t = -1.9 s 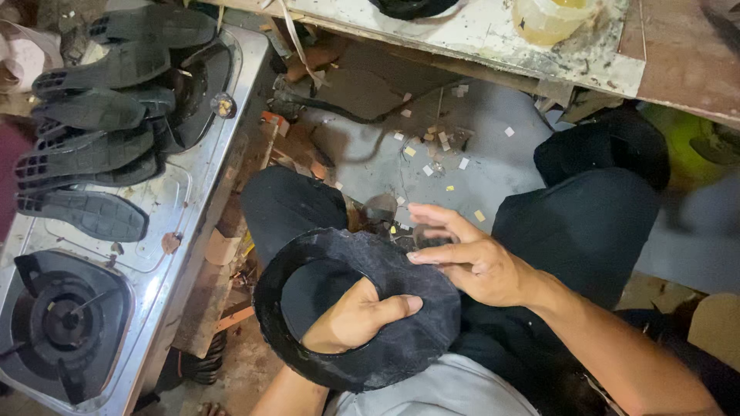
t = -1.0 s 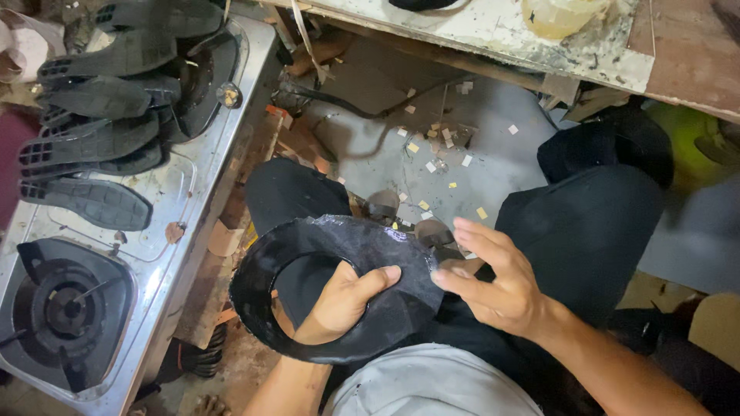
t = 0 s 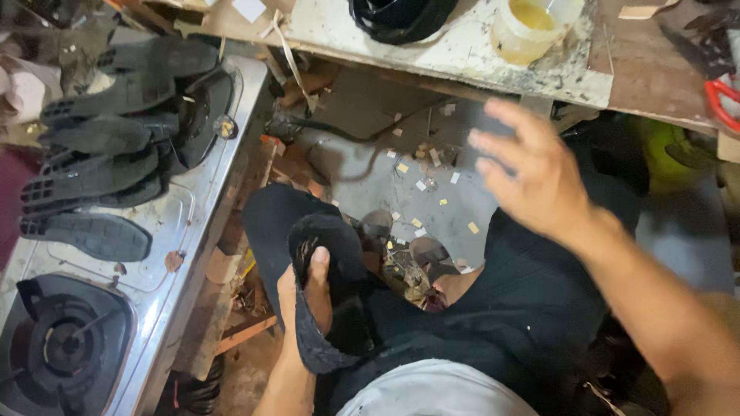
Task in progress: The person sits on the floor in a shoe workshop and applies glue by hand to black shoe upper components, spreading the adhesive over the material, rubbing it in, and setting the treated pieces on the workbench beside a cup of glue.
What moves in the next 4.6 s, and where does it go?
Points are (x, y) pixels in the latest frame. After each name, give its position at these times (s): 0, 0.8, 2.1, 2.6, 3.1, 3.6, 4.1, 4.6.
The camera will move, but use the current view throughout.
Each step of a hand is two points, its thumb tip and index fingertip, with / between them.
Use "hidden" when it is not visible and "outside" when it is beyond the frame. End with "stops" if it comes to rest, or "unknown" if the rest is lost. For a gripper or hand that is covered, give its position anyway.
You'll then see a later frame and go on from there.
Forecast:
black shoe upper: (335, 295) (377, 301) (386, 322) (360, 299) (364, 304) (391, 302) (394, 311) (383, 294)
left hand: (322, 248)/(333, 237) (375, 258)/(386, 239) (394, 289)/(408, 254) (349, 260)/(358, 249) (361, 266)/(363, 282) (397, 255)/(400, 242) (396, 272)/(398, 259) (382, 251)/(387, 236)
right hand: (487, 168)/(480, 141) (459, 198)/(454, 174) (439, 251)/(415, 237) (513, 67)/(522, 31) (528, 29)/(556, 20) (430, 265)/(410, 245) (445, 246)/(422, 236) (443, 261)/(417, 260)

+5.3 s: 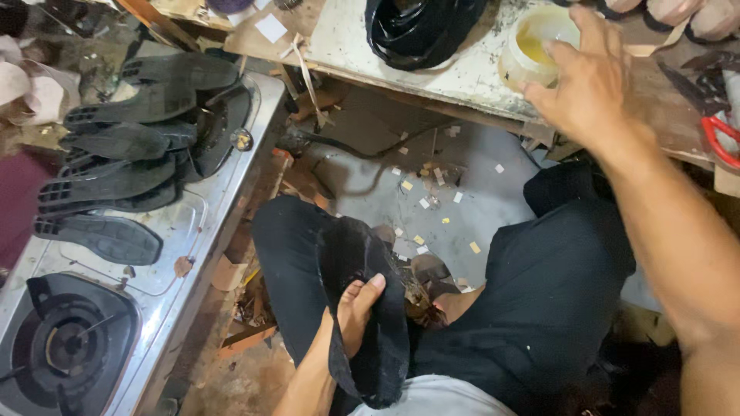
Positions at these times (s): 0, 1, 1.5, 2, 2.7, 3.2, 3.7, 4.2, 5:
black shoe upper: (372, 314) (392, 302) (385, 270) (369, 261) (336, 324) (392, 232) (646, 273) outside outside
left hand: (376, 281)/(373, 293) (402, 267)/(379, 295) (408, 278)/(416, 284) (403, 283)/(415, 283) (379, 256)/(394, 274) (383, 274)/(378, 247) (350, 252)/(352, 242) (351, 254)/(353, 245) (364, 268)/(365, 257)
right hand: (526, 92)/(545, 59) (448, 299)/(426, 288) (433, 292)/(423, 258) (439, 297)/(420, 285) (432, 342)/(441, 278) (466, 306)/(526, 244) (701, 402)/outside outside outside

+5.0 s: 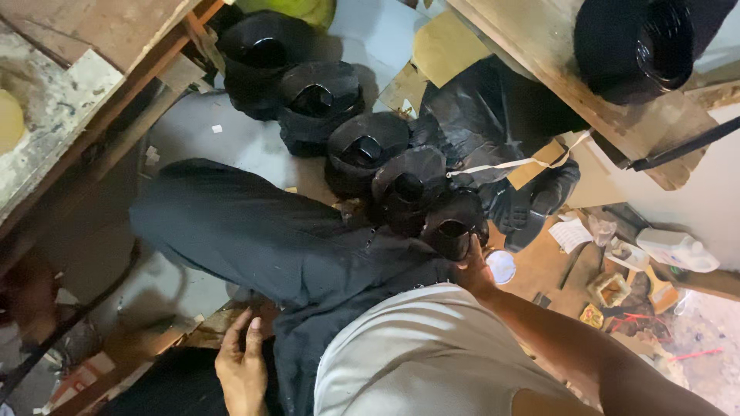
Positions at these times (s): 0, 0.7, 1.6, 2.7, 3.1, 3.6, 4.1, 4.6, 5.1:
left hand: (255, 322)/(249, 312) (261, 320)/(254, 310) (303, 376)/(207, 301) (328, 354)/(258, 292) (173, 387)/(183, 295) (179, 348)/(196, 277) (165, 279)/(111, 261) (124, 286)/(183, 256) (203, 248)/(182, 242)
right hand: (448, 261)/(478, 223) (475, 238)/(502, 215) (289, 283)/(252, 230) (255, 221)/(209, 235) (252, 287)/(202, 266) (213, 144)/(159, 169) (191, 260)/(130, 200) (224, 308)/(166, 225) (225, 248)/(200, 205)

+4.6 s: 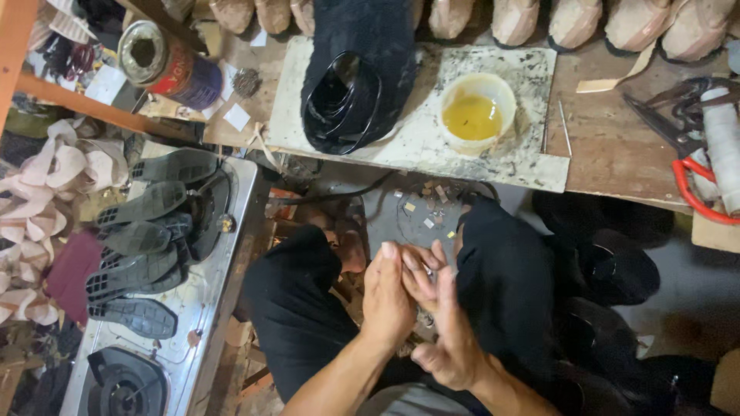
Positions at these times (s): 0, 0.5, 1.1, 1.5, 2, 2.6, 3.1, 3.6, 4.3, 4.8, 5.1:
left hand: (389, 244)/(424, 264) (437, 276)/(436, 262) (384, 273)/(378, 247) (380, 275)/(399, 280) (346, 259)/(364, 241) (407, 300)/(431, 285) (276, 254)/(306, 264) (363, 371)/(344, 280) (428, 392)/(429, 305) (429, 368)/(424, 294) (376, 349)/(402, 289)
right hand: (425, 350)/(457, 265) (448, 294)/(457, 239) (495, 245)/(447, 209) (385, 365)/(395, 289) (462, 290)/(452, 223) (491, 292)/(436, 252) (499, 277)/(457, 242) (430, 295)/(423, 248) (425, 319)/(408, 285) (427, 299)/(408, 266) (466, 261)/(457, 228)

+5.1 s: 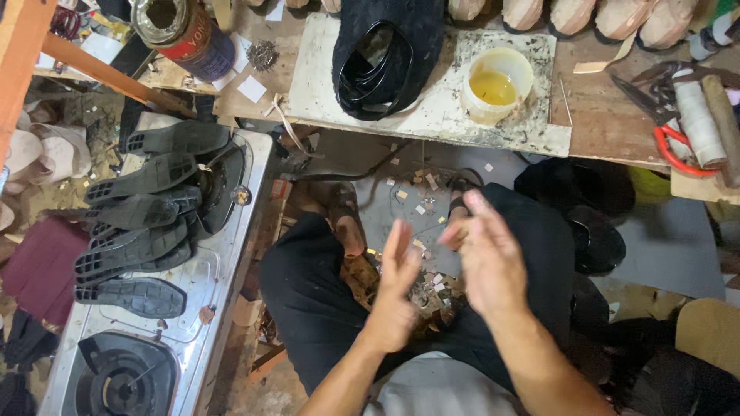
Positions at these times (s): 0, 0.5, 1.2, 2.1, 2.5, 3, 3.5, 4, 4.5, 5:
black shoe upper: (386, 38) (386, 38) (386, 38) (386, 38) (386, 38) (386, 38) (352, 84) (326, 280) (307, 287) (341, 287)
left hand: (403, 309)/(422, 254) (362, 274)/(427, 279) (329, 275)/(365, 221) (347, 276)/(343, 253) (323, 274)/(324, 262) (373, 180)/(363, 148) (314, 165)/(303, 166) (370, 246)/(360, 251) (352, 261)/(355, 254) (360, 259)/(370, 257)
right hand: (477, 227)/(466, 199) (436, 275)/(419, 235) (465, 241)/(460, 203) (474, 175)/(458, 163) (437, 209)/(417, 200) (460, 242)/(448, 226) (477, 250)/(466, 235) (412, 233)/(410, 197) (453, 156)/(462, 123) (490, 112)/(513, 89)

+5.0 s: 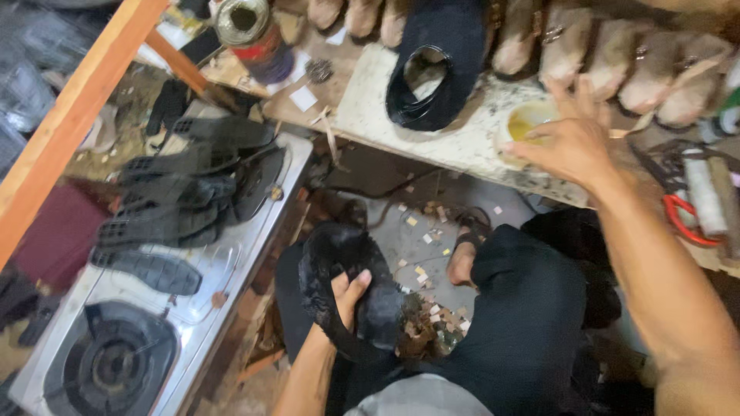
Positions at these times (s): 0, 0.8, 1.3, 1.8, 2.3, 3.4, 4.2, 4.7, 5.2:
black shoe upper: (353, 295) (389, 291) (341, 283) (330, 273) (358, 266) (372, 273) (369, 286) (331, 288) (367, 302)
left hand: (368, 273)/(376, 274) (389, 268)/(400, 273) (377, 283)/(375, 268) (361, 270)/(368, 272) (385, 262)/(398, 260) (401, 267)/(414, 264) (402, 292)/(414, 299) (339, 256)/(365, 263) (386, 264)/(402, 260)
right hand: (512, 158)/(534, 141) (447, 299)/(419, 287) (480, 245)/(464, 233) (499, 159)/(517, 138) (445, 288)/(430, 258) (448, 284)/(427, 276) (465, 235)/(447, 218) (519, 162)/(536, 148) (426, 281)/(407, 246)

